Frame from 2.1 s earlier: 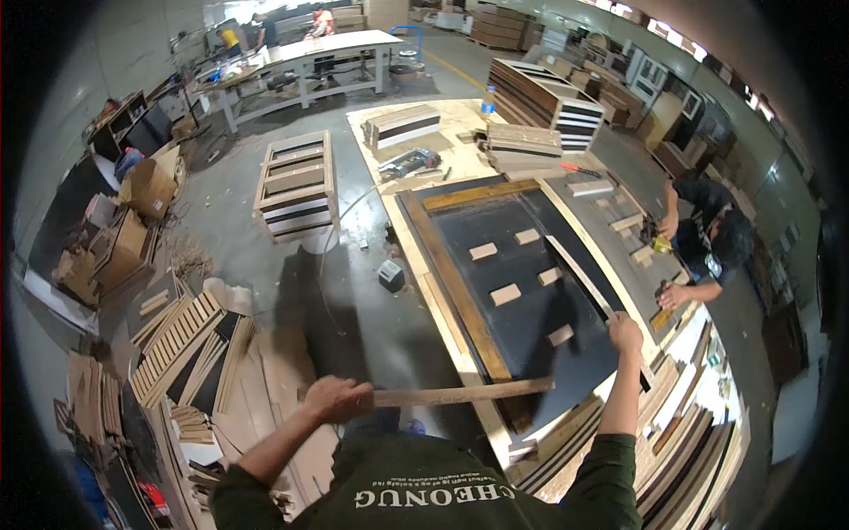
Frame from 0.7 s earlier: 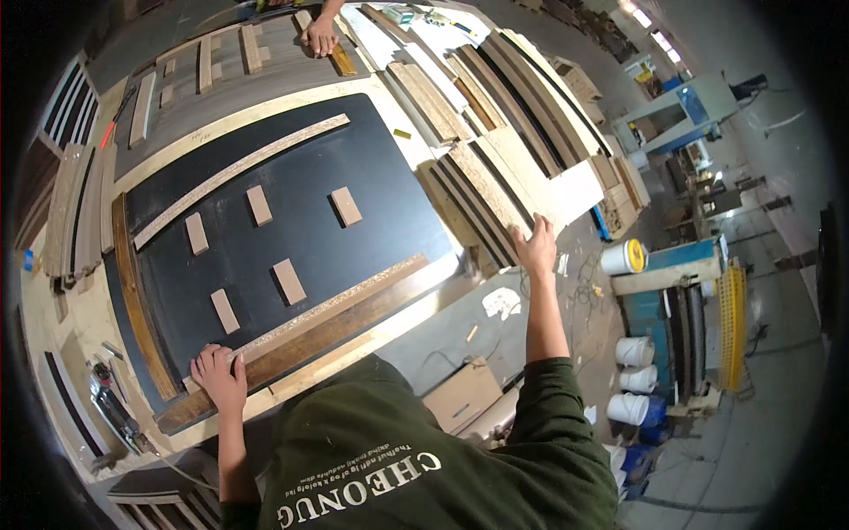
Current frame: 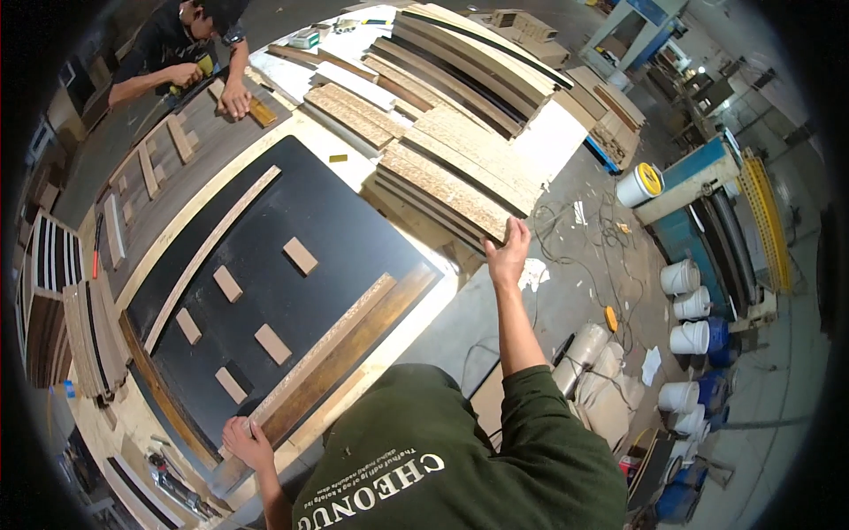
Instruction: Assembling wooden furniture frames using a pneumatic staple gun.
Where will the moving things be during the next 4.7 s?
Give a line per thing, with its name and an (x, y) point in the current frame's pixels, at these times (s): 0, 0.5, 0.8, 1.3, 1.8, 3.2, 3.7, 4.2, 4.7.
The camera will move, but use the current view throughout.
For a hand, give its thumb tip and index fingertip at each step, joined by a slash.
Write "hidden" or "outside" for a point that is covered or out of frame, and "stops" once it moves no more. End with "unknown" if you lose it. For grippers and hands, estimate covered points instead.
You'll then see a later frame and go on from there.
long particleboard rail: (316, 358) (314, 355) (290, 373) (251, 412) (230, 423) (230, 423) (230, 423) (230, 423) (247, 412)
short dark-edged wood slat: hidden hidden (414, 209) (254, 298) (220, 338) stops
short dark-edged wood slat: hidden hidden (438, 197) (272, 276) (293, 241) (273, 285) stops
short white-edged wood slat: hidden hidden hidden hidden hidden (194, 408) (173, 390) (175, 373) (174, 375)
short white-edged wood slat: hidden hidden hidden hidden hidden (251, 387) (338, 272) (329, 205) (326, 220)
left hand: (253, 422)/(242, 419) (252, 420)/(241, 419) (262, 418)/(248, 414) (261, 414)/(246, 414) (183, 501)/(173, 508) (238, 449)/(206, 435) (214, 427)/(184, 415) (206, 395)/(177, 389) (203, 397)/(178, 387)
right hand: (486, 242)/(512, 218) (485, 247)/(511, 212) (473, 257)/(474, 251) (326, 316)/(323, 310) (326, 277)/(343, 276) (251, 405)/(259, 385) (334, 269)/(334, 241) (327, 211)/(325, 189) (294, 395)/(275, 384)

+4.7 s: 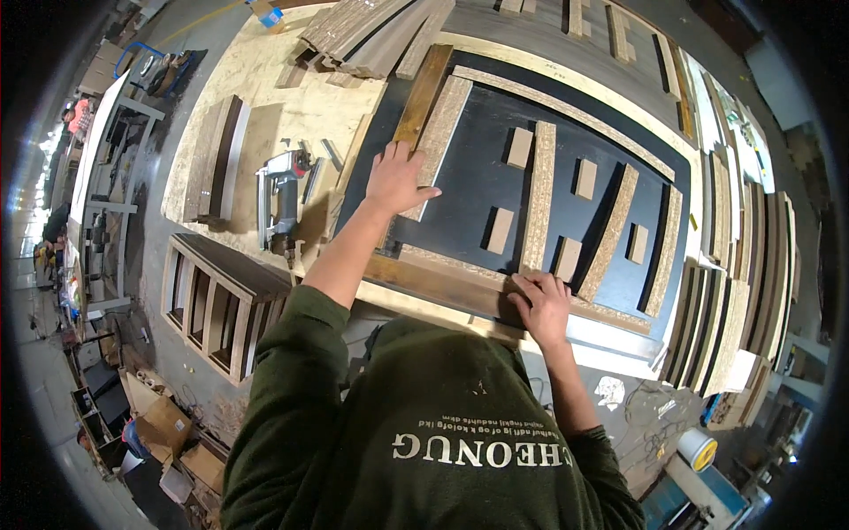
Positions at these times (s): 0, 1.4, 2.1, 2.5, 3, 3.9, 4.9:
pneumatic staple gun: (281, 196) (281, 196) (285, 181) (258, 212) (341, 240) (353, 244) (363, 250)
short white-edged wood slat: (435, 146) (425, 167) (422, 175) (423, 172) stops
left hand: (434, 192)/(421, 155) (436, 196)/(437, 158) (304, 196)/(277, 170) (265, 239)/(256, 214) (329, 262)/(334, 220) (342, 266)/(350, 228) (347, 260)/(356, 232)
right hand: (514, 299)/(519, 277) (424, 271)/(424, 231) (424, 267)/(420, 222) (419, 268)/(417, 221) unknown

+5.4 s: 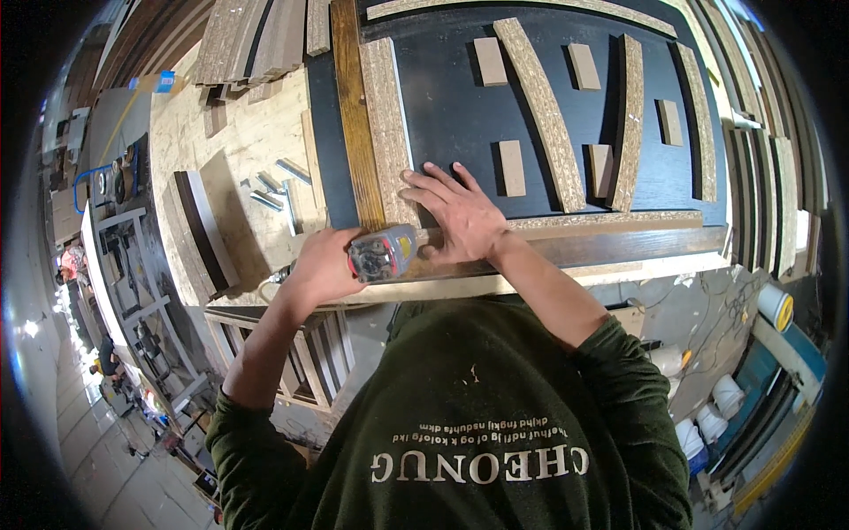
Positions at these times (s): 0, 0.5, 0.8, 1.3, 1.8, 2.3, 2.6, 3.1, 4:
pneumatic staple gun: (378, 254) (340, 333) (357, 358) (381, 339) (399, 337) (434, 327) (476, 283) (488, 245) (481, 243)
short dark-edged wood slat: (545, 113) (545, 113) (545, 113) (530, 106) (518, 115) (516, 115) (504, 116) stops
left hand: (366, 276)/(361, 235) (349, 353)/(328, 314) (359, 372)/(358, 369) (387, 359)/(381, 336) (413, 354)/(401, 330) (437, 355)/(405, 310) (481, 314)/(456, 252) (487, 268)/(476, 229) (478, 265)/(465, 217)
right hand: (431, 247)/(409, 191) (369, 158)/(362, 117) (380, 149)/(370, 114) (528, 138)/(542, 105) (626, 165)/(640, 128) (514, 105)/(525, 59) (497, 110)/(500, 70) stops

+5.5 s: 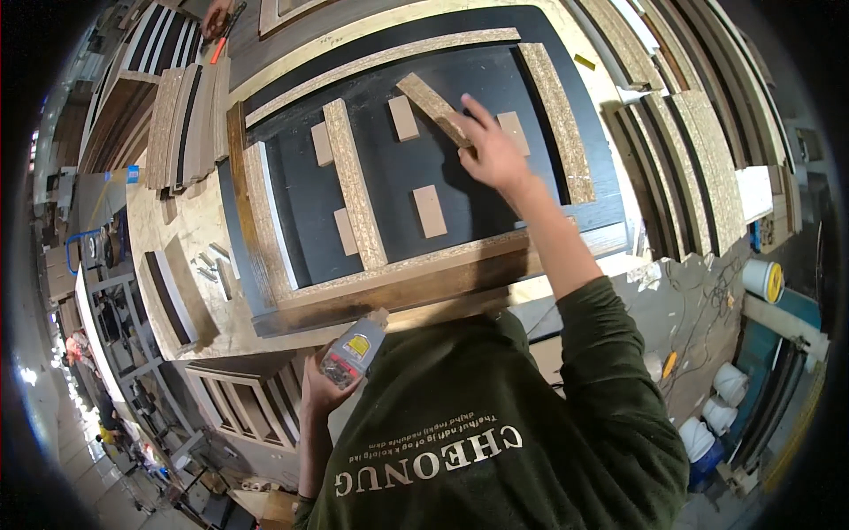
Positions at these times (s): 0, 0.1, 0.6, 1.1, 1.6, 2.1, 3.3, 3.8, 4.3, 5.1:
pneumatic staple gun: (352, 352) (366, 351) (381, 357) (411, 297) (423, 272) (419, 272) (423, 273) (426, 274) (414, 292) (388, 282)
short dark-edged wood slat: (458, 130) (450, 143) (433, 160) (432, 160) (432, 159) (430, 161) (430, 160) (430, 161) (430, 162) (435, 154)
short white-edged wood slat: (561, 121) (561, 121) (561, 121) (561, 121) (561, 121) (561, 121) (561, 121) (561, 121) (561, 121) (538, 135)
left hand: (356, 371)/(332, 343) (377, 369)/(364, 346) (387, 375)/(363, 349) (400, 315)/(392, 278) (419, 294)/(411, 264) (413, 299)/(406, 267) (415, 299)/(410, 265) (417, 300)/(413, 264) (401, 325)/(395, 271) (401, 304)/(365, 279)
right hand: (462, 150)/(453, 115) (449, 149)/(438, 118) (423, 162)/(432, 118) unknown

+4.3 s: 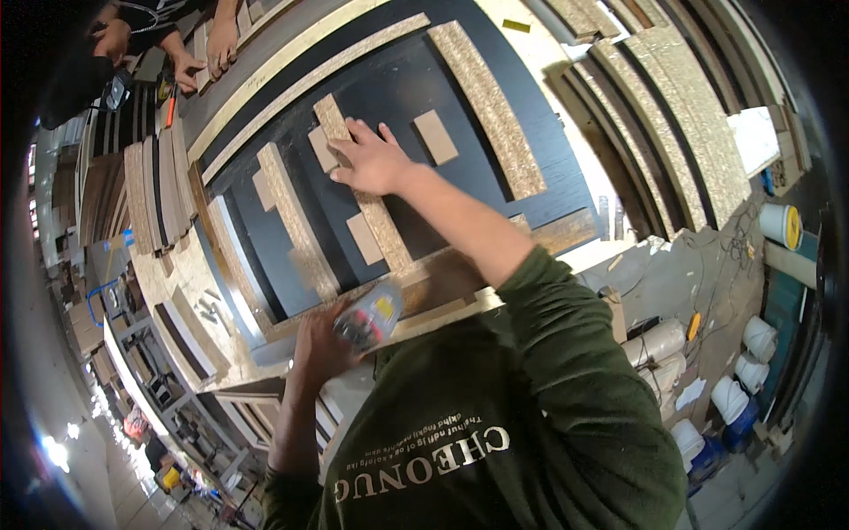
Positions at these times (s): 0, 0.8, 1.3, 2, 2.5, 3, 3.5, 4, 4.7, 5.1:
pneumatic staple gun: (366, 318) (346, 309) (326, 263) (326, 263) (326, 263) (326, 263) (326, 263) (328, 251) (321, 252) (452, 246)
long particleboard rail: (405, 276) (405, 276) (405, 276) (396, 277) (400, 277) (400, 273) (383, 281) stops
short white-edged wood slat: (492, 107) (463, 127) (463, 127) (452, 131) (455, 132) (455, 132) (454, 130) (463, 127) (458, 127) (457, 129)
left hand: (362, 349)/(347, 300) (362, 327)/(327, 307) (439, 186)/(401, 147) (472, 149)/(439, 105) (476, 148)/(440, 105) (473, 146)/(439, 105) (471, 141)/(439, 98) (334, 270)/(284, 250) (342, 277)/(320, 249) (439, 279)/(439, 252)
right hand: (337, 174)/(337, 137) (452, 137)/(457, 96) (518, 226)/(517, 191) (520, 237)/(517, 216) (521, 236)/(517, 218) (521, 234)/(518, 219) (517, 230)/(515, 214) (463, 138)/(461, 82) (432, 130)/(423, 87) (429, 129)/(424, 88)

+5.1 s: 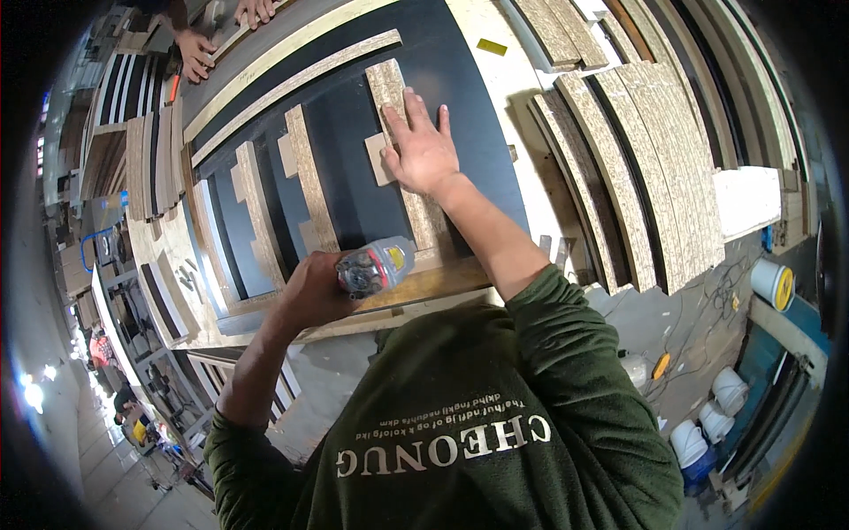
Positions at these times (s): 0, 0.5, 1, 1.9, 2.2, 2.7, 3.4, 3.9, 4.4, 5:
pneumatic staple gun: (373, 268) (384, 274) (387, 278) (398, 274) (379, 294) (240, 328) (206, 317) (213, 323) (213, 323) (223, 318)
long particleboard rail: (284, 86) (284, 86) (284, 86) (284, 86) (284, 86) (284, 86) (284, 86) (296, 106) (282, 121) (275, 123)
short white-edged wood slat: (409, 154) (407, 153) (411, 155) hidden hidden (400, 155) (386, 146) stops
left hand: (361, 294)/(364, 270) (378, 296)/(374, 273) (374, 298)/(371, 272) (389, 293)/(385, 266) (372, 313)/(365, 292) (253, 331)/(250, 336) (226, 303)/(208, 295) (258, 281)/(234, 263) (250, 286)/(227, 271) (238, 329)/(217, 321)

